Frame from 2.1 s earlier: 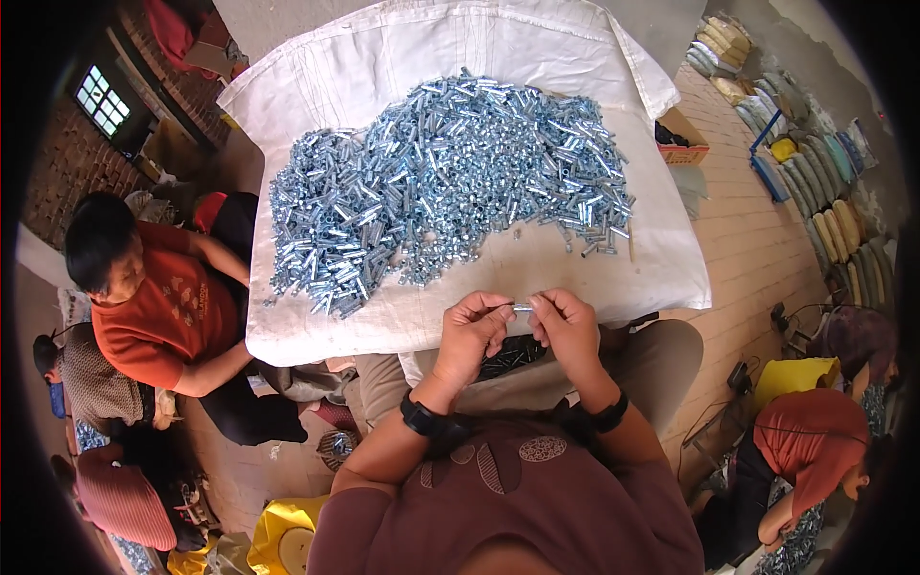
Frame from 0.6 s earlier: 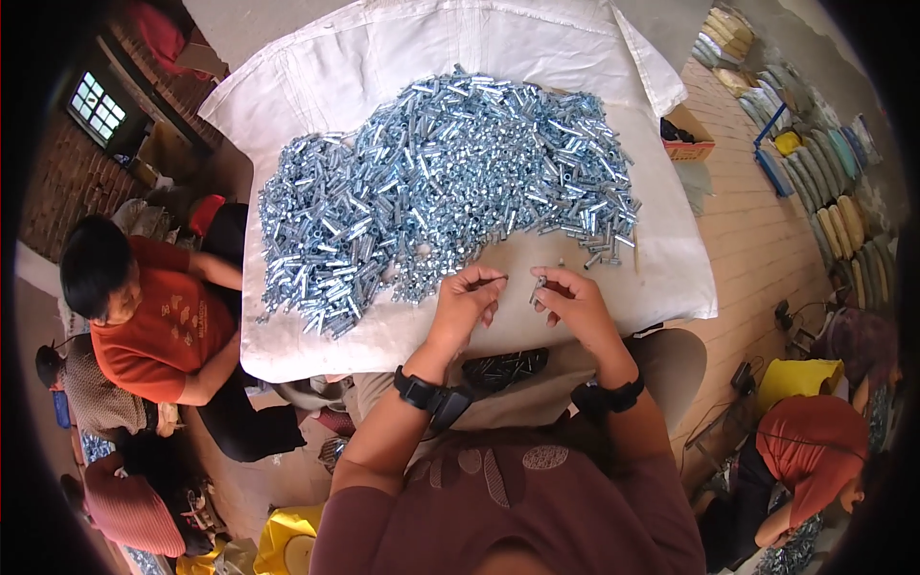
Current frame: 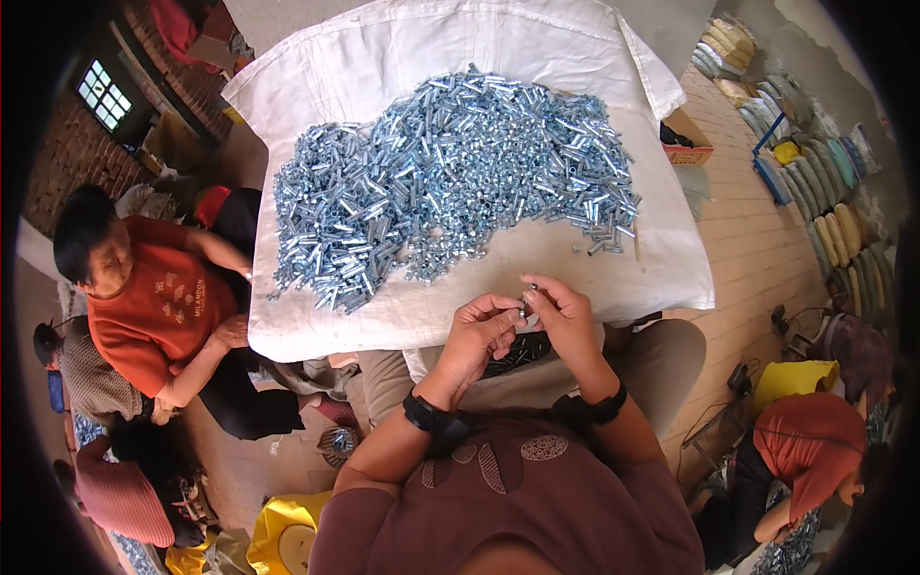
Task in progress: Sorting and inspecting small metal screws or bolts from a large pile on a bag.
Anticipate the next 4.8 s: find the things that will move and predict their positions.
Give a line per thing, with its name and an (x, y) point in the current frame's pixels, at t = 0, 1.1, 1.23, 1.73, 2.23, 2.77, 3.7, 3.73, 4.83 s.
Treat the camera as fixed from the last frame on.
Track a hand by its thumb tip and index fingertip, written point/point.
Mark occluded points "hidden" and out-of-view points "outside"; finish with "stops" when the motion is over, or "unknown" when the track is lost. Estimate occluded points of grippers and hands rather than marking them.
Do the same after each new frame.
silver metal anchor sleeve: hidden (596, 247) (596, 247) (596, 247) (590, 250) (569, 251) (501, 304) stops
left hand: (512, 310)/(517, 305) (514, 318)/(515, 313) (513, 318)/(514, 312) (534, 321)/(534, 321) (561, 255)/(558, 254) (561, 260)/(560, 252) (484, 303)/(488, 300) (484, 304)/(488, 301) (496, 309)/(496, 300)
right hand: (529, 297)/(528, 285) (537, 302)/(538, 315) (532, 304)/(534, 320) (571, 282)/(570, 281) (590, 256)/(591, 249) (571, 259)/(570, 247) (518, 296)/(514, 301) (519, 296)/(515, 302) (511, 291)/(512, 309)

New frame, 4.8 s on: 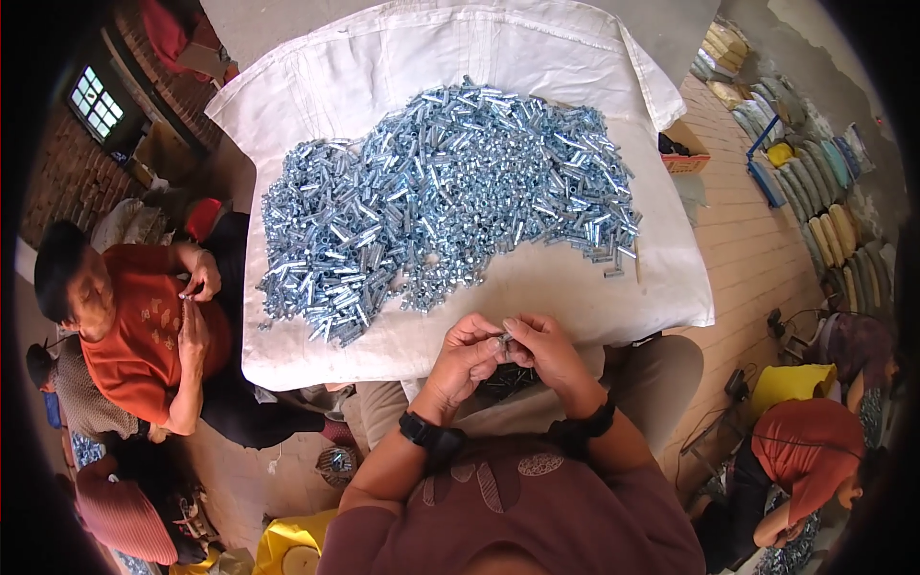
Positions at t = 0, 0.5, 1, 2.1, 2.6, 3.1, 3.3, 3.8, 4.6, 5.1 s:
silver metal anchor sleeve: (505, 341) (495, 324) (495, 324) (495, 324) (495, 324) (495, 324) (495, 324) (495, 324) hidden hidden
silver metal anchor sleeve: hidden hidden hidden (528, 269) (510, 335) (514, 340) (515, 354) (507, 348) hidden hidden
left hand: (496, 340)/(496, 331) (486, 280)/(490, 267) (473, 301)/(481, 293) (469, 322)/(474, 319) (493, 339)/(494, 331) (500, 347)/(501, 340) (505, 357)/(507, 346) (497, 345)/(497, 337) (503, 324)/(500, 319) (507, 278)/(499, 271)
right hand: (511, 321)/(512, 339) (512, 257)/(516, 231) (534, 289)/(521, 272) (532, 284)/(530, 265) (527, 326)/(522, 330) (530, 328)/(531, 343) (529, 334)/(530, 348) (514, 330)/(515, 345) (525, 297)/(532, 290) (541, 290)/(540, 277)

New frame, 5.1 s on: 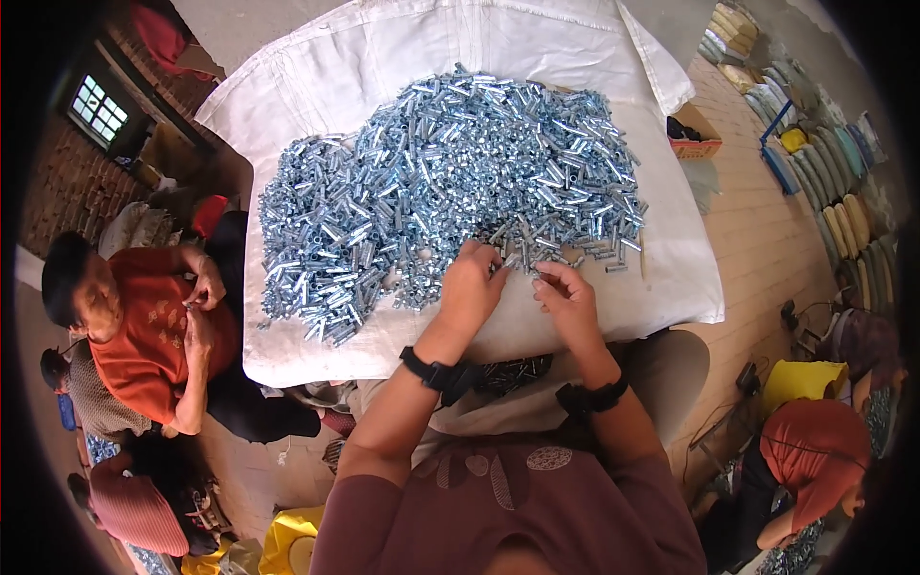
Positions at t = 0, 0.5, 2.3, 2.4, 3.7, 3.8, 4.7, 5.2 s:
silver metal anchor sleeve: (538, 276) (505, 319) (508, 347) (508, 347) (505, 335) (506, 332) (497, 329) hidden
left hand: (502, 273)/(494, 266) (499, 332)/(500, 323) (495, 351)/(502, 349) (495, 351)/(502, 349) (491, 340)/(499, 336) (492, 338)/(500, 335) (487, 336)/(496, 336) (497, 285)/(492, 278)
right hand: (537, 285)/(536, 272) (523, 308)/(514, 308) (518, 334)/(521, 344) (517, 334)/(522, 344) (515, 316)/(505, 330) (513, 315)/(509, 329) (496, 335)/(498, 320) (546, 282)/(558, 276)

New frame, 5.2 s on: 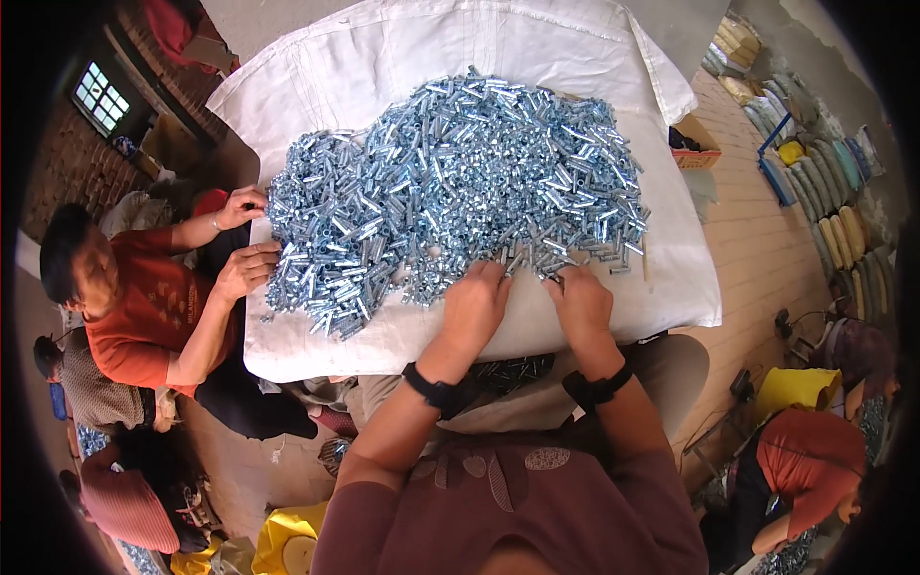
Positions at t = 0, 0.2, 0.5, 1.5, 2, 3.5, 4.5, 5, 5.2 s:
silver metal anchor sleeve: (555, 277) (549, 277) (558, 280) (518, 311) (511, 321) hidden hidden hidden hidden
silver metal anchor sleeve: hidden hidden hidden hidden hidden (562, 283) (519, 309) (475, 328) (397, 357)
left hand: (507, 283)/(502, 276) (514, 263)/(512, 256) (505, 264)/(509, 254) (510, 320)/(511, 308) (504, 328)/(508, 322) (489, 267)/(487, 263) (506, 314)/(508, 304) (462, 323)/(468, 325) (383, 355)/(389, 357)
right hand: (552, 282)/(564, 277) (545, 282)/(557, 276) (549, 283)/(563, 280) (534, 297)/(530, 305) (520, 314)/(526, 315) (553, 279)/(558, 275) (533, 301)/(523, 302) (528, 306)/(524, 311) (546, 303)/(543, 310)

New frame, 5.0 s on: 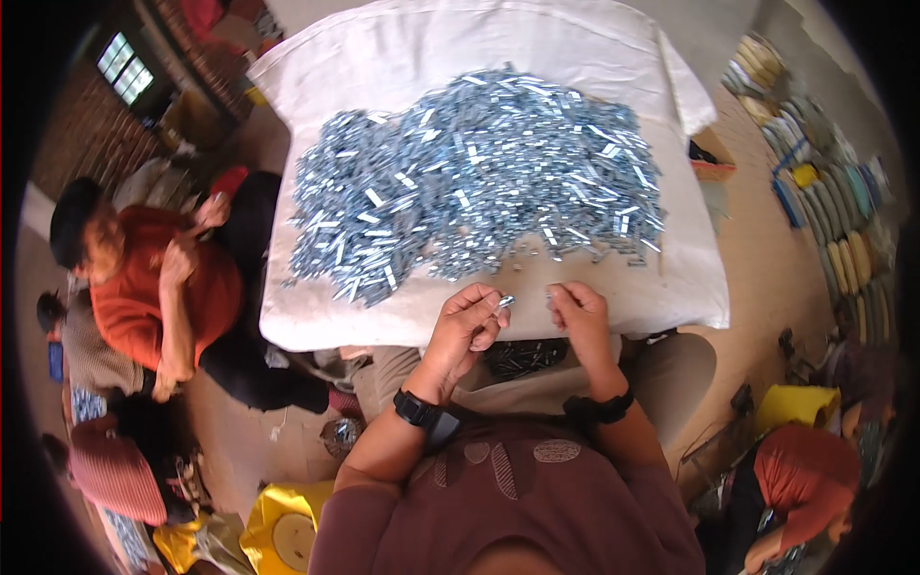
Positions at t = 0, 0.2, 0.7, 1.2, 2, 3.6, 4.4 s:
silver metal anchor sleeve: (505, 302) (424, 326) (331, 435) hidden hidden hidden hidden
left hand: (492, 296)/(498, 299) (409, 322)/(415, 325) (326, 438)/(328, 436) (324, 444)/(324, 440) (364, 407)/(368, 408) (381, 355)/(379, 375) (391, 323)/(391, 319)
right hand: (554, 289)/(549, 295) (571, 289)/(567, 296) (579, 279)/(574, 284) (579, 280)/(574, 288) (586, 282)/(580, 286) (574, 305)/(572, 308) (536, 296)/(530, 297)

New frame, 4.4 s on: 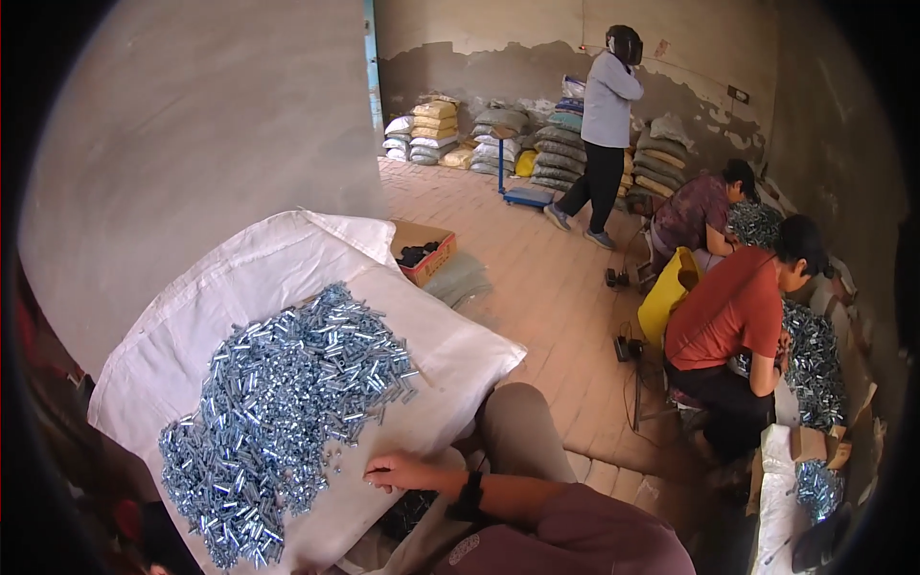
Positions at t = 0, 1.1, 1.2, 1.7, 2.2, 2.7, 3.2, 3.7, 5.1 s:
left hand: (308, 566)/(307, 563) (303, 480)/(301, 474) (302, 480)/(301, 474) (304, 485)/(302, 477) (308, 484)/(306, 479) (309, 483)/(308, 478) (315, 489)/(317, 486) (307, 498)/(300, 489) (321, 469)/(314, 458)
right hand: (369, 479)/(369, 482) (364, 482)/(365, 484) (364, 483)/(365, 484) (361, 482)/(363, 484) (360, 481)/(361, 483) (364, 481)/(363, 483) (376, 482)/(369, 480) (381, 471)/(381, 472) (338, 461)/(332, 457)

